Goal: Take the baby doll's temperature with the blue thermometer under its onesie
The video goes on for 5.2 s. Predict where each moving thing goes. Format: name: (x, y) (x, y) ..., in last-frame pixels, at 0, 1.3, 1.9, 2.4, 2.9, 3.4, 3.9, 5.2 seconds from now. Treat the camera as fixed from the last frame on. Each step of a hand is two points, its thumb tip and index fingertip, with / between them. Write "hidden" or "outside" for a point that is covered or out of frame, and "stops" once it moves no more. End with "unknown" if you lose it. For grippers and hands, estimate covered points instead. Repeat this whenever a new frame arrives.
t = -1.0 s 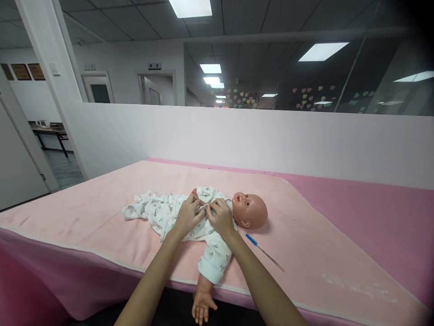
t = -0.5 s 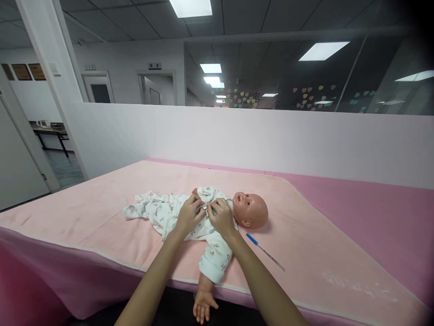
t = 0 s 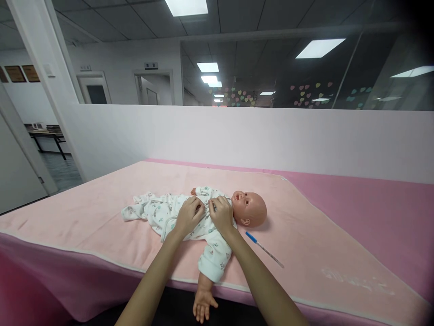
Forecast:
left hand: (203, 205)/(202, 211) (188, 207)/(190, 206) (191, 214)/(195, 212) (194, 216)/(196, 214) (192, 214)/(194, 209) (191, 215)/(193, 209) (192, 216)/(193, 211) (186, 216)/(192, 212)
right hand: (212, 201)/(210, 206) (199, 209)/(194, 207) (199, 211)/(198, 214) stops

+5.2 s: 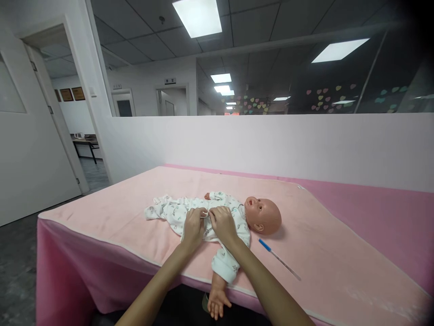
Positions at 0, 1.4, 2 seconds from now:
left hand: (201, 218)/(207, 214) (196, 212)/(199, 212) (196, 212)/(197, 211)
right hand: (212, 212)/(210, 216) (275, 251)/(272, 252) (279, 256)/(276, 255)

